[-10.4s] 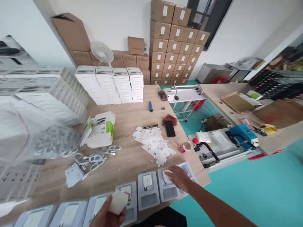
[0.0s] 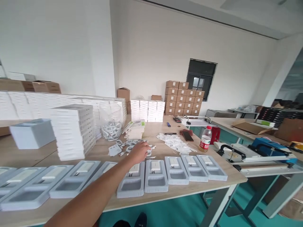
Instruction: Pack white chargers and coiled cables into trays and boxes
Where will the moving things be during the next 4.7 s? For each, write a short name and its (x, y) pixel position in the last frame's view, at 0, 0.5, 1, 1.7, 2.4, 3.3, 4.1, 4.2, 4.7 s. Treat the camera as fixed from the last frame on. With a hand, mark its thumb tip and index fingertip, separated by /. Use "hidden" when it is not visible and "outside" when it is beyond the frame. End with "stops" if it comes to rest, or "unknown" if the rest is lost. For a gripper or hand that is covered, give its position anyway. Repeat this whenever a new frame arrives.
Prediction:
coiled white cable: (149, 149) (141, 129) outside outside outside outside outside outside outside
left hand: (147, 151)/(151, 152) (140, 128)/(142, 123) (186, 221)/(178, 221) outside outside outside outside outside outside

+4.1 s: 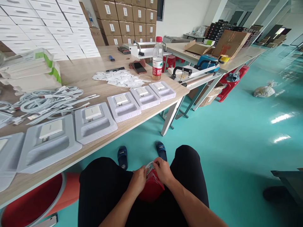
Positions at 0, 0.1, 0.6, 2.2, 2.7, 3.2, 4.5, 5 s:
coiled white cable: (150, 168) (150, 168) (150, 167) (96, 128) stops
coiled white cable: hidden hidden hidden (35, 110) (9, 105) (130, 159) (149, 168) (148, 168)
left hand: (150, 169)/(149, 173) (151, 168)/(150, 173) (152, 165)/(152, 172) (37, 114)/(45, 114) (2, 109)/(4, 107) (117, 151)/(117, 153) (147, 163)/(143, 173) (147, 163)/(144, 174)

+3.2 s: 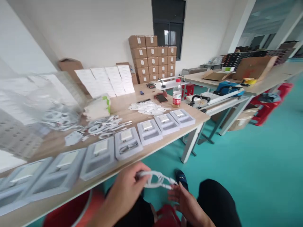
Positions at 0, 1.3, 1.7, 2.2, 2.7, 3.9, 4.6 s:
coiled white cable: (154, 180) (170, 198) (169, 198) (171, 195) (168, 199) stops
left hand: (144, 170)/(144, 171) (168, 191)/(164, 203) (169, 191)/(165, 204) (169, 192)/(166, 206) (171, 204)/(169, 196) (171, 197)/(170, 203) (166, 201)/(168, 194)

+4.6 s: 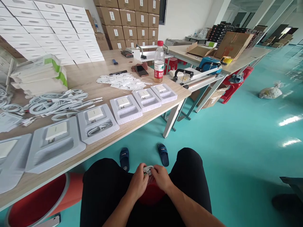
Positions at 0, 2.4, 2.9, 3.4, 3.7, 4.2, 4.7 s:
coiled white cable: (148, 170) (58, 150) stops
coiled white cable: hidden (24, 112) outside (115, 138) (151, 173) (149, 168) (151, 169)
left hand: (146, 174)/(148, 168) (19, 111)/(17, 104) outside (102, 138)/(98, 148) (152, 171)/(147, 177) (145, 165)/(145, 172) (150, 166)/(145, 174)

